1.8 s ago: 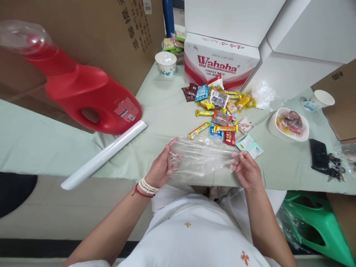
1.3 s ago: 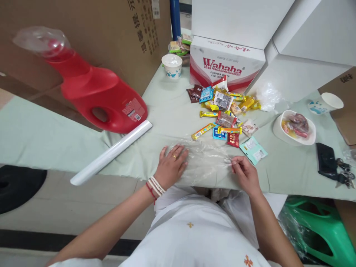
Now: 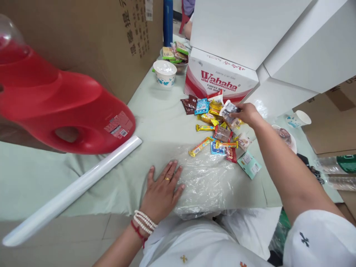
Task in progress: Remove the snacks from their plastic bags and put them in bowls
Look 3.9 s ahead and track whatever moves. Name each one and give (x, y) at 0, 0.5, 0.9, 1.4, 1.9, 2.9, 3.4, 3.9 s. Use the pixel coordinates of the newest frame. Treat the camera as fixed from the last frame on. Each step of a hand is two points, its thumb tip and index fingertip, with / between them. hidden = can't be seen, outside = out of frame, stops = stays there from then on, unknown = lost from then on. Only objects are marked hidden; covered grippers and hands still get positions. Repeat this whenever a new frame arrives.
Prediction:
clear plastic film sheet: (205, 184) (205, 184) (205, 184) (205, 184) (205, 184) (201, 168) (204, 171) (197, 174)
white-edged dark snack packet: (229, 112) (220, 137) (207, 158) (189, 178) (193, 176) (202, 171) (203, 172) (198, 175)
red-edged brown snack packet: (223, 133) (215, 144) (206, 155) (199, 178) (198, 172) (204, 169) (205, 171) (199, 174)
left hand: (181, 185)/(184, 168) (182, 185)/(184, 167) (184, 185)/(185, 167) (183, 185)/(184, 168) (183, 185)/(183, 166) (178, 162)/(176, 157) (197, 169)/(199, 168) (186, 169)/(198, 168)
right hand: (228, 112)/(231, 112) (223, 140)/(227, 135) (214, 164)/(209, 158) (198, 188)/(196, 167) (196, 183)/(194, 163) (219, 154)/(218, 150) (208, 162)/(201, 163) (205, 180)/(194, 177)

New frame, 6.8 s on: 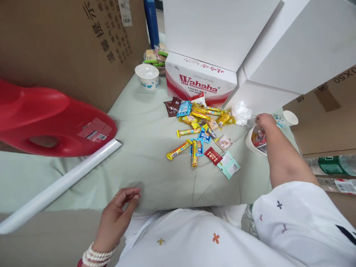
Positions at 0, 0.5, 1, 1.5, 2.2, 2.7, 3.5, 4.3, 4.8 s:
clear plastic film sheet: (260, 139) (260, 139) (261, 140) (260, 144) (262, 148) stops
white-edged dark snack packet: (263, 139) (263, 139) (262, 141) (260, 146) (263, 149) stops
clear plastic film sheet: hidden (214, 168) (183, 192) (182, 183) (172, 173) (170, 176) (179, 178) (180, 184) (168, 172)
left hand: (139, 195)/(138, 193) (190, 186)/(186, 168) (180, 184)/(180, 183) (182, 176)/(179, 177) (152, 168)/(153, 170) (168, 165)/(170, 170) (159, 167)/(156, 171) (160, 162)/(157, 167) (150, 179)/(158, 185)
right hand: (257, 118)/(257, 114) (214, 167)/(216, 170) (268, 144)/(269, 138) (263, 143)/(260, 138) (205, 160)/(207, 161) (178, 172)/(179, 175) (192, 186)/(193, 192) (206, 170)/(208, 164) (180, 169)/(184, 170)

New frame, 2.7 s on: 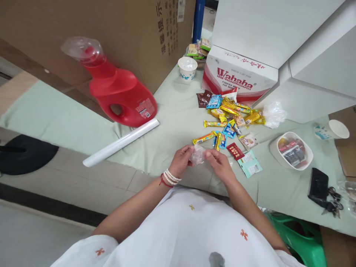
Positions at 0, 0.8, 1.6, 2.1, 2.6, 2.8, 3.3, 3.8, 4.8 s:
clear plastic film sheet: (198, 155) (206, 159) (207, 162) (197, 151) (203, 154) (204, 157) (200, 159) (208, 164) (204, 166)
small orange snack packet: (239, 120) (239, 120) (239, 120) (239, 120) (239, 120) (239, 120) (239, 120) (239, 120) (215, 148)
left hand: (196, 146)/(196, 152) (189, 146)/(185, 150) (194, 141)/(189, 145) (181, 154)/(184, 162) (189, 149)/(186, 155) (187, 149)/(182, 152) (179, 143)/(176, 145) (189, 160)/(196, 155) (179, 164)/(184, 151)
right hand: (205, 154)/(204, 158) (214, 170)/(213, 176) (230, 159)/(231, 155) (206, 152)/(208, 155) (229, 150)/(231, 152) (231, 149)/(232, 148) (225, 151)/(228, 147) (227, 161)/(227, 158) (219, 156)/(219, 143)

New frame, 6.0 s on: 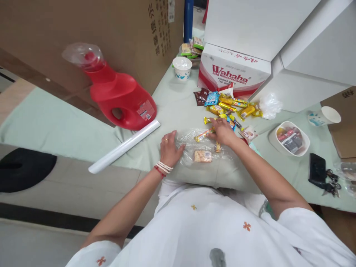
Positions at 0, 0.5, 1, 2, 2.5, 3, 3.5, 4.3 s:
clear plastic film sheet: (201, 150) (194, 156) (196, 158) (206, 154) (313, 131) (287, 129) stops
small orange snack packet: (202, 156) (199, 155) (199, 157) (205, 154) (308, 130) (286, 129) stops
clear plastic film sheet: hidden hidden hidden hidden hidden hidden (276, 111) (218, 156)
left hand: (184, 145)/(177, 131) (179, 153)/(187, 150) (185, 159)/(184, 159) (205, 161)/(202, 157) (197, 161)/(193, 156) (185, 164)/(181, 163) (181, 164)/(178, 166) (219, 155)/(215, 158)
right hand: (209, 134)/(210, 119) (206, 164)/(202, 166) (204, 168)/(204, 169) (206, 169)/(202, 157) (309, 130)/(323, 126) (288, 118)/(290, 119) (286, 111)/(285, 111) (229, 154)/(228, 157)

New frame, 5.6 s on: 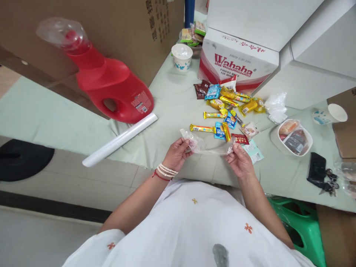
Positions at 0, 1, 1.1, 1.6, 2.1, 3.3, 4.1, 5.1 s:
clear plastic film sheet: (203, 146) (204, 138) (208, 143) (210, 149) (218, 154) (211, 151) (207, 151) (203, 156)
yellow snack packet: (216, 105) (216, 105) (216, 105) (216, 105) (216, 105) (216, 105) (216, 105) (210, 120)
left hand: (191, 140)/(189, 142) (201, 140)/(204, 143) (197, 138)/(201, 140) (209, 148)/(200, 150) (210, 150)/(207, 151) (186, 130)/(183, 137) (185, 141)/(182, 129) (173, 172)/(188, 167)
right hand: (233, 146)/(234, 150) (212, 146)/(214, 148) (218, 144)/(221, 147) (224, 140)/(226, 145) (232, 145)/(236, 143) (240, 138)/(242, 141) (230, 150)/(232, 147) (216, 126)/(213, 118)

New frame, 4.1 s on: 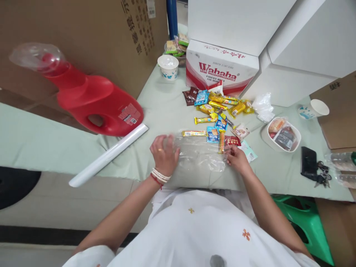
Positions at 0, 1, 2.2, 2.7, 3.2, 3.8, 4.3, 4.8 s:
clear plastic film sheet: (201, 156) (197, 161) (199, 166) (197, 160) (201, 155) (193, 161) (196, 163) (206, 160)
yellow snack packet: (206, 109) (199, 125) (200, 162) (200, 157) (201, 159) (196, 161) (197, 162) (206, 160)
left hand: (178, 148)/(174, 137) (168, 181)/(183, 174) (175, 165)/(178, 166) (176, 152)/(175, 164) (182, 150)/(172, 134) (177, 155)/(183, 155) (179, 168)/(176, 168) (199, 161)/(202, 160)
right hand: (223, 153)/(225, 149) (206, 131)/(203, 123) (218, 175)/(218, 178) (215, 167)/(213, 170) (205, 146)/(205, 132) (206, 165)/(200, 164) (207, 169)/(198, 164) (214, 163)/(209, 156)

